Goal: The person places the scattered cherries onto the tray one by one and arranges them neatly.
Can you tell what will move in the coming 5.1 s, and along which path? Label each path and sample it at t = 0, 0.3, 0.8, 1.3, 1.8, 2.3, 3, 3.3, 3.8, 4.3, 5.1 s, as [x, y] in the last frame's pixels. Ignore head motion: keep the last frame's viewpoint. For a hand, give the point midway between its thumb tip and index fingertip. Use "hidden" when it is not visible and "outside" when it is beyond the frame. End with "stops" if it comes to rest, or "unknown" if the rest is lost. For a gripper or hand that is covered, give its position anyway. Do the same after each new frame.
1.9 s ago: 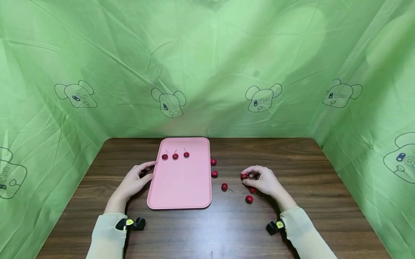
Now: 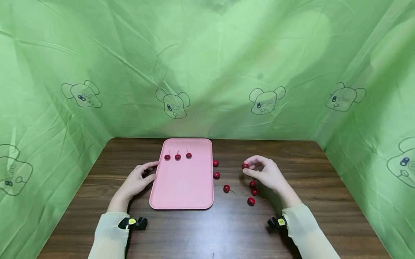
red cherry: [245, 166] [238, 158] [226, 146] [212, 144] [201, 151] [201, 153] stops
right hand: [244, 169] [237, 160] [223, 148] [209, 145] [199, 152] [199, 154] [199, 156] [199, 156] [200, 155] [204, 152] [214, 152]

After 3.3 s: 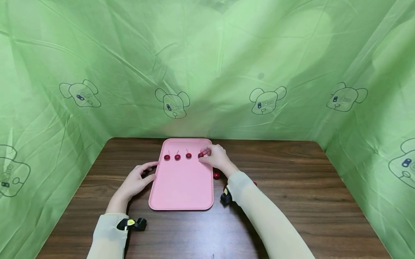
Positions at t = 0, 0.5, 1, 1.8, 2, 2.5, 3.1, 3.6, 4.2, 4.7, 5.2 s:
right hand: [199, 156] [200, 155] [204, 152] [214, 152] [220, 151] [234, 154] [248, 171] [251, 178] [254, 183] stops

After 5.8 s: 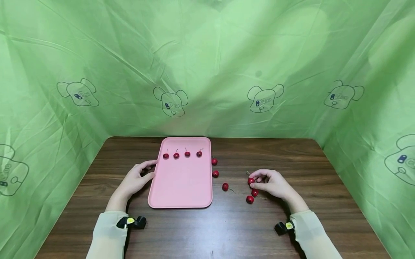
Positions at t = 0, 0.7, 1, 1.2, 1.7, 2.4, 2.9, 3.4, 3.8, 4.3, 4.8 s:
red cherry: [251, 181] [252, 180] [252, 180] [251, 177] [243, 162] [213, 141] [180, 151] [165, 165] [164, 168] stops
right hand: [250, 183] [251, 183] [251, 182] [250, 180] [240, 164] [210, 143] [176, 153] [161, 166] [161, 169] [160, 171] [162, 168]

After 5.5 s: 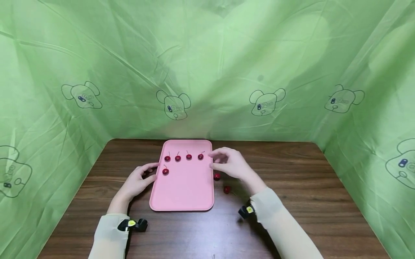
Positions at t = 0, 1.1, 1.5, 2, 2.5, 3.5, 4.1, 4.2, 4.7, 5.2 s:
red cherry: [256, 196] [256, 196] [256, 196] [257, 193] [259, 188] stops
right hand: [208, 162] [256, 190] [255, 193] [254, 196] [258, 191] [261, 187] [261, 190] stops

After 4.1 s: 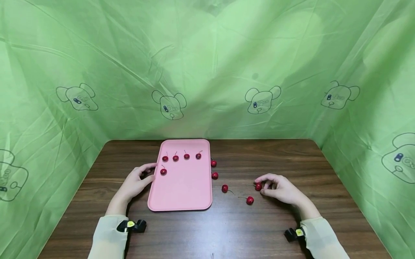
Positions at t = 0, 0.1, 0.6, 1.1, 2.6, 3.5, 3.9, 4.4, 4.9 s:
red cherry: [258, 186] [258, 187] [258, 187] [256, 184] [178, 167] [175, 170] stops
right hand: [258, 188] [258, 189] [258, 190] [255, 188] [176, 169] [172, 172] [172, 172] [173, 172] [189, 175]

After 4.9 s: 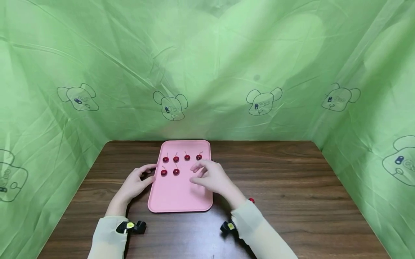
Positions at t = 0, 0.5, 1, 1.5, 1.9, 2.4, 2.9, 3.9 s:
red cherry: [252, 200] [252, 200] [252, 200] [250, 203] [251, 202] [250, 203] [250, 200] [242, 182]
right hand: [190, 176] [238, 180] [250, 199] [250, 204] [251, 205] [251, 205] [251, 203] [241, 185]

